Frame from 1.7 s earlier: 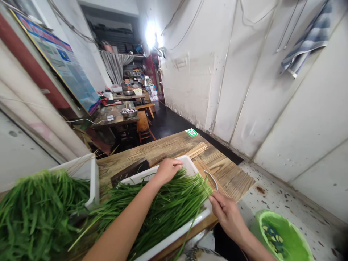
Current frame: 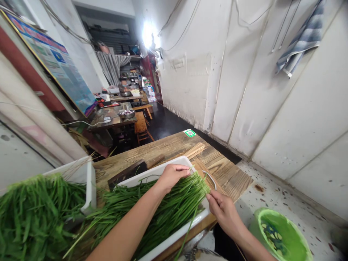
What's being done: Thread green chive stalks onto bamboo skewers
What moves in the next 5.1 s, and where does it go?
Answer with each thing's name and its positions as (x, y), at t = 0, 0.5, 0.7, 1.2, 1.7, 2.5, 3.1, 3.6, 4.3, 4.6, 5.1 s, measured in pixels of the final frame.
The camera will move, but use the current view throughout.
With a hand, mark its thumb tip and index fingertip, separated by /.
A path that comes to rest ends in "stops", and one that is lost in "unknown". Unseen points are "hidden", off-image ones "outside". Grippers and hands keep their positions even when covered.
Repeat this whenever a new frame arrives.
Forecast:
bamboo skewer full of green chives: (190, 192) (190, 192) (190, 191) (185, 190) (186, 193) (178, 161) (174, 97) (140, 152) (17, 234) (13, 221) (20, 219)
left hand: (192, 172)/(192, 169) (191, 173)/(191, 170) (192, 173)/(192, 171) (188, 170)/(188, 173) (191, 175)/(178, 182) (167, 189)/(170, 180) (150, 185)/(148, 166) unknown
right hand: (206, 194)/(212, 207) (206, 194)/(212, 207) (206, 194)/(212, 207) (204, 190)/(211, 203) (203, 191)/(211, 203) (213, 145)/(206, 151) (218, 79)/(209, 90) (191, 95)/(185, 107) (96, 155)/(99, 160) (50, 166)/(52, 160) (138, 141)/(138, 137)

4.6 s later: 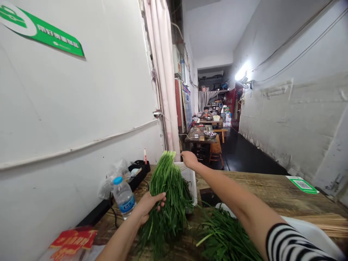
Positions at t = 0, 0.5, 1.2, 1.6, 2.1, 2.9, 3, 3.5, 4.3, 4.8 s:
right hand: (182, 162)/(182, 158) (238, 169)/(237, 165) outside outside outside outside outside outside outside outside

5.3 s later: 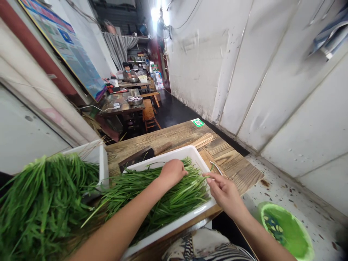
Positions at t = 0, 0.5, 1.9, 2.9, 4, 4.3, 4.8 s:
left hand: (187, 173)/(185, 175) (185, 178)/(183, 180) (194, 166)/(193, 164) (198, 172)/(201, 171) (195, 161)/(195, 161) stops
right hand: (206, 179)/(202, 176) (205, 182)/(200, 184) (204, 181)/(202, 190) (206, 180)/(201, 178) stops

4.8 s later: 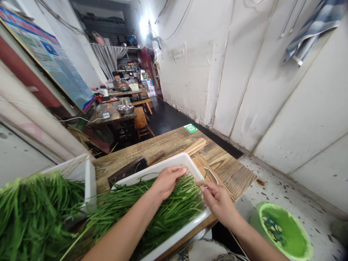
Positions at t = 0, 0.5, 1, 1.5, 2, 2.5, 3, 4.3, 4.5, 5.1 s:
left hand: (188, 170)/(188, 172) (189, 170)/(189, 171) (195, 176)/(194, 175) (181, 174)/(183, 175) (185, 169)/(187, 169) (187, 170)/(188, 167) (188, 170)/(188, 167) (180, 181)/(181, 183) (181, 180)/(181, 179) (188, 171)/(187, 168)
right hand: (199, 187)/(194, 187) (199, 187)/(194, 188) (200, 186)/(196, 183) (201, 186)/(196, 185) (199, 186)/(194, 187) (200, 186)/(194, 186) (200, 186)/(194, 186) (200, 186)/(196, 186) (199, 187)/(196, 186) (198, 187)/(198, 193)

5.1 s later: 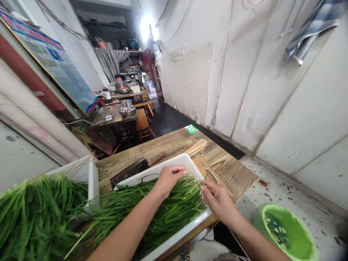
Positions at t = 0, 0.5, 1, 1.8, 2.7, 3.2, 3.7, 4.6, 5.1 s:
left hand: (189, 172)/(188, 169) (189, 171)/(188, 167) (189, 172)/(188, 167) (195, 182)/(197, 178) (187, 171)/(187, 170) (188, 171)/(187, 169) (189, 171)/(187, 169) (195, 181)/(198, 179) (180, 175)/(182, 175)
right hand: (199, 187)/(199, 193) (200, 186)/(199, 194) (199, 187)/(201, 194) (200, 185)/(198, 189) (199, 187)/(196, 186) (199, 187)/(196, 188) (198, 187)/(198, 190) (201, 184)/(197, 183) (200, 186)/(199, 184)

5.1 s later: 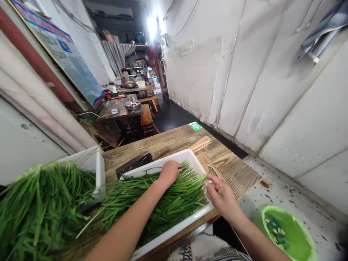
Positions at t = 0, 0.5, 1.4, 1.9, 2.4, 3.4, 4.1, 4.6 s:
bamboo skewer with a few chives: (209, 183) (210, 183) (207, 183) (207, 183) (208, 183) (208, 183) (210, 183) (210, 192)
left hand: (183, 170)/(185, 171) (186, 164)/(190, 162) (190, 166)/(191, 164) (190, 166)/(191, 168) (190, 165)/(191, 166) (190, 166)/(193, 165) (174, 153)/(177, 153) (189, 176)/(189, 178)
right hand: (203, 182)/(202, 180) (203, 182)/(202, 181) (201, 183)/(202, 181) (201, 183)/(202, 183) (202, 183)/(203, 184) (201, 182)/(204, 188) (204, 183)/(201, 177) (208, 196)/(202, 188)

